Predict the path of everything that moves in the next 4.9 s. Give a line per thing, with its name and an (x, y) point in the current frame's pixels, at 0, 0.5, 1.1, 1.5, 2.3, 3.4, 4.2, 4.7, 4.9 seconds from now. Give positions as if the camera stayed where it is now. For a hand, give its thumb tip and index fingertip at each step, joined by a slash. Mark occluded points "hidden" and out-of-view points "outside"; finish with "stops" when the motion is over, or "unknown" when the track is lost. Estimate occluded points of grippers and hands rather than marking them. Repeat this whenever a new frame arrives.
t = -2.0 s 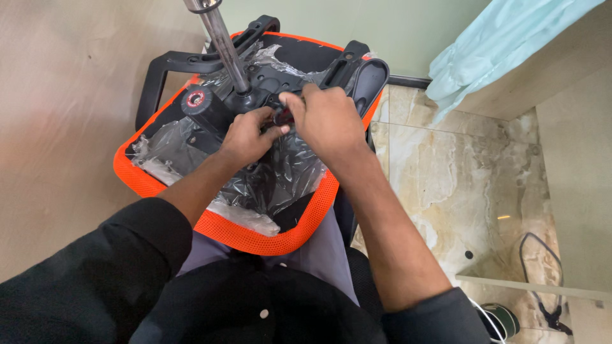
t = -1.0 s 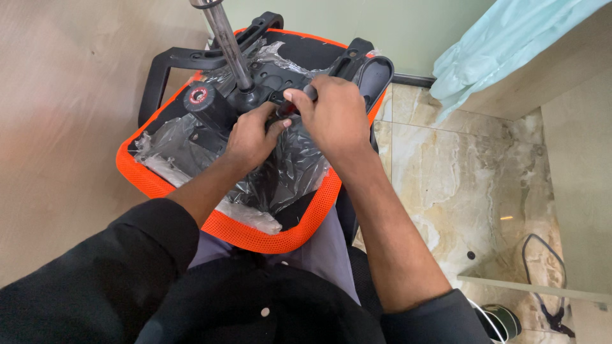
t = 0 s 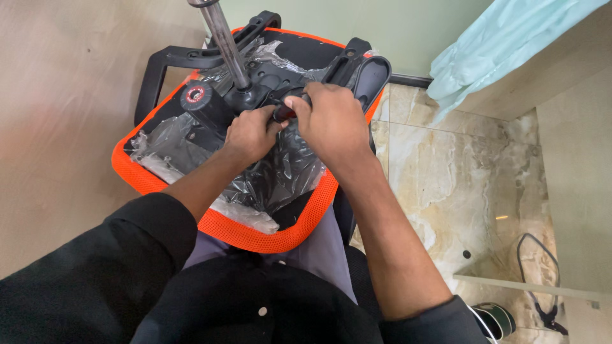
office chair seat with orange mesh edge: (252, 129) (256, 128) (255, 129) (255, 128) (250, 126) (257, 130) (239, 135) (227, 128) (229, 133)
red and black screwdriver: (283, 112) (282, 112) (279, 112) (282, 110) (298, 131) (300, 131) (306, 131) (292, 97) (259, 68)
left hand: (284, 124)/(277, 116) (284, 122)/(277, 111) (277, 124)/(273, 119) (280, 128)/(274, 118) (260, 130)/(272, 122) (239, 118)/(221, 92) (224, 121)/(208, 105) (206, 80)/(213, 86) (208, 88)/(220, 84)
right hand: (291, 102)/(308, 98) (286, 105)/(309, 105) (284, 105)/(300, 98) (285, 94)/(291, 89) (297, 151)/(319, 129) (304, 149)/(320, 126) (309, 152)/(318, 116) (292, 109)/(305, 86) (270, 41)/(280, 28)

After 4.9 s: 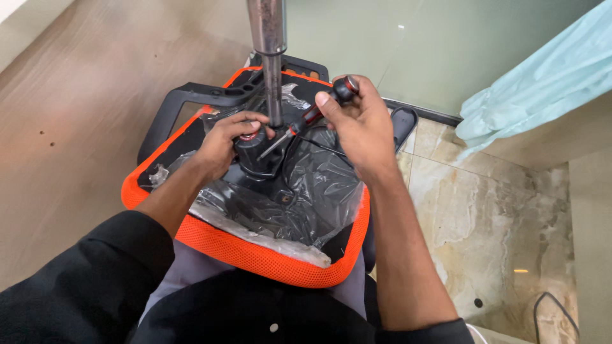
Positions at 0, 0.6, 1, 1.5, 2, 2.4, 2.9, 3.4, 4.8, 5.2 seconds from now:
red and black screwdriver: (307, 118) (282, 145) (284, 147) (285, 148) (297, 141) (306, 151) (306, 155) (306, 153) (318, 158) (314, 163)
left hand: (254, 126)/(264, 122) (267, 183)/(252, 130) (257, 172)/(235, 143) (260, 182)/(252, 178) (273, 186)/(264, 180) (280, 196)/(282, 189) (281, 194)/(284, 188) (290, 199)/(281, 194) (296, 192)/(291, 183) (299, 196)/(287, 187)
right hand: (321, 98)/(330, 87) (287, 121)/(307, 104) (287, 114)/(306, 91) (289, 128)/(309, 108) (287, 130)/(302, 104) (304, 124)/(322, 102) (300, 149)/(321, 109) (304, 150)/(316, 111) (318, 144)/(332, 123) (316, 129)/(338, 126)

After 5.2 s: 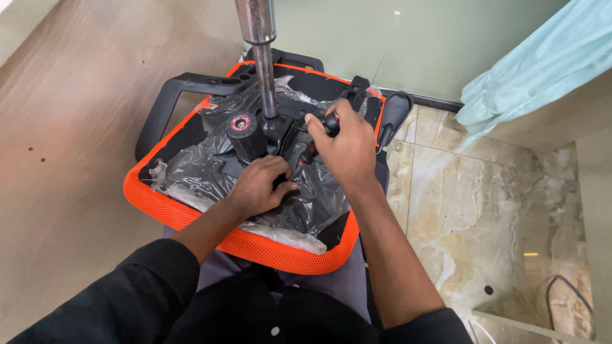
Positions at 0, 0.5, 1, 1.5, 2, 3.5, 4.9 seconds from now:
right hand: (310, 118)/(332, 114) (311, 134)/(315, 105) (313, 130)/(325, 111) (314, 132)/(323, 112) (311, 124)/(330, 113) (322, 135)/(335, 125) (316, 137)/(332, 126)

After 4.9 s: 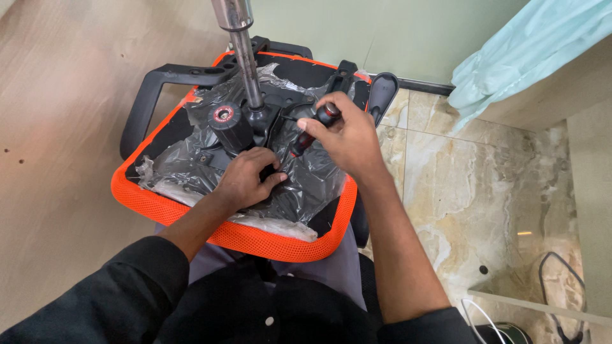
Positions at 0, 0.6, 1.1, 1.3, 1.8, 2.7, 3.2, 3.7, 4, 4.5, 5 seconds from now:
right hand: (302, 123)/(318, 111) (310, 118)/(325, 115) (305, 117)/(324, 113) (306, 130)/(308, 104) (315, 131)/(311, 113) (303, 120)/(311, 106) (301, 124)/(311, 104) (302, 132)/(306, 103) (295, 129)/(307, 99) (289, 131)/(294, 94) (302, 129)/(302, 100)

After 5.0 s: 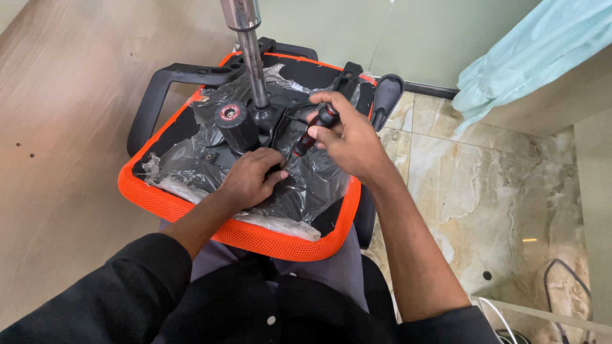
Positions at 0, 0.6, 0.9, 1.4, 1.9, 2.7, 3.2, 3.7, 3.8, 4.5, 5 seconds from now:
right hand: (309, 131)/(310, 101) (315, 133)/(331, 116) (309, 134)/(319, 100) (311, 131)/(329, 113) (306, 131)/(325, 119) (306, 122)/(324, 114) (314, 125)/(334, 129) (309, 137)/(323, 107) (313, 135)/(319, 108) (308, 128)/(327, 120) (302, 128)/(315, 106)

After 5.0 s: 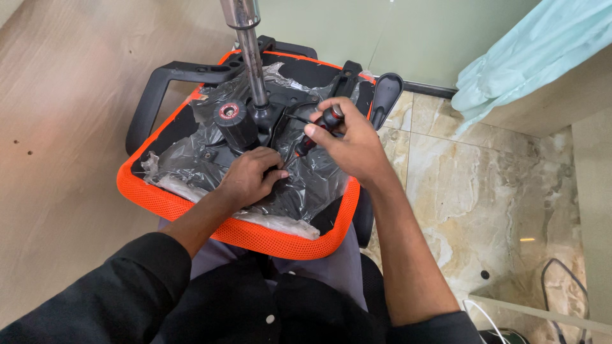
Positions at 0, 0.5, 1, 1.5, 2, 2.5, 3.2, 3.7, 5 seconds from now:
right hand: (303, 128)/(316, 105) (307, 137)/(313, 103) (307, 127)/(317, 98) (305, 131)/(306, 106) (296, 137)/(306, 108) (306, 136)/(317, 120) (310, 135)/(309, 106) (299, 130)/(304, 105) (303, 131)/(307, 107)

